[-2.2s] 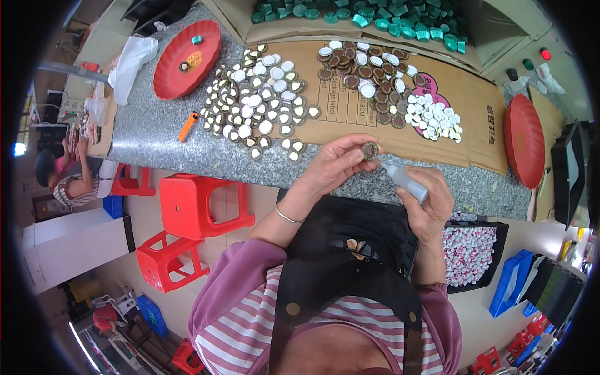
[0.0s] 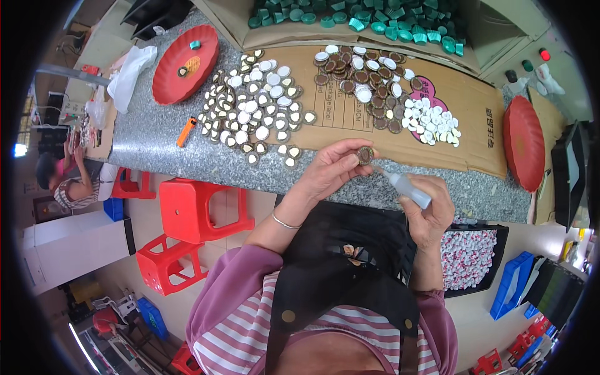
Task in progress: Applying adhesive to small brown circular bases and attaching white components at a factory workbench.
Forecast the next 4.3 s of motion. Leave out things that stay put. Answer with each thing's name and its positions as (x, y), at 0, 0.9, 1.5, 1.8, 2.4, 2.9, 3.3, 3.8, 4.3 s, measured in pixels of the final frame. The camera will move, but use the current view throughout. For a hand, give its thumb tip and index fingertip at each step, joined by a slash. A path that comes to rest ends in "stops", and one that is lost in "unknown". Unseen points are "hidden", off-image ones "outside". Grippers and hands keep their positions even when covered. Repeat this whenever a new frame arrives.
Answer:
small clear glue bottle: (409, 189) (500, 191) stops
small white component: hidden hidden hidden hidden hidden hidden hidden (392, 159) (371, 162)
left hand: (355, 156)/(369, 143) (351, 158)/(363, 140) (356, 161)/(370, 144) (350, 165)/(364, 147) (349, 161)/(362, 145) (354, 161)/(365, 140) (355, 165)/(364, 144) stops
right hand: (400, 195)/(413, 181) (496, 184)/(506, 188) (440, 175)/(441, 168) (423, 126)/(418, 118) (420, 128)/(416, 118) (418, 156)/(413, 149) (407, 157)/(406, 149) (399, 161)/(399, 154) (377, 163)/(377, 158)

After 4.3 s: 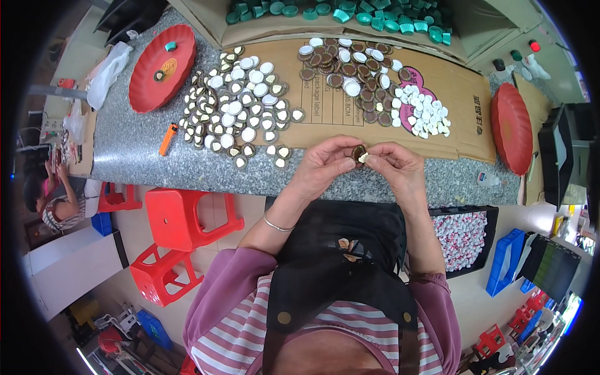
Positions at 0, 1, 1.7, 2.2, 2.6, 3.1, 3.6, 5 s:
small white component: (363, 157) (360, 160) (351, 151) (359, 154) (359, 156) (365, 151) (365, 153) (358, 156)
right hand: (370, 158)/(369, 153) (367, 161)/(367, 155) (355, 157)/(364, 147) (359, 157)/(366, 153) (359, 159)/(362, 157) (370, 150)/(368, 146) (359, 156)/(360, 151) (356, 159)/(356, 152)

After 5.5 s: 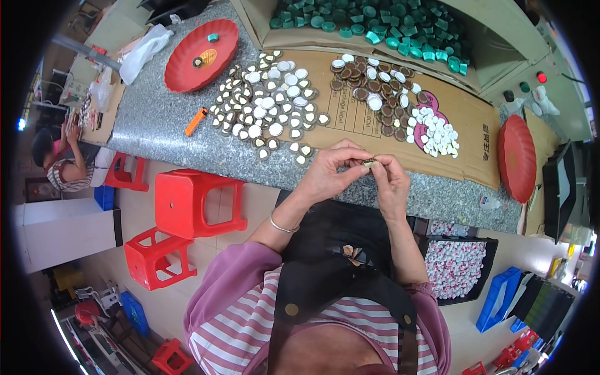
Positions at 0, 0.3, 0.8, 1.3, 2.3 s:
small clear glue bottle: (489, 202) (489, 202) (489, 202) (488, 206) (406, 160)
brown circular base: (337, 84) (337, 84) (337, 84) (341, 84) (382, 156)
left hand: (366, 169)/(371, 160) (356, 162)/(358, 156) (289, 122)/(295, 105) (339, 87)/(335, 79) (380, 165)/(385, 155)
right hand: (374, 164)/(371, 163) (381, 173)/(374, 162) (447, 220)/(451, 217) (475, 201)/(499, 205) (393, 160)/(400, 151)

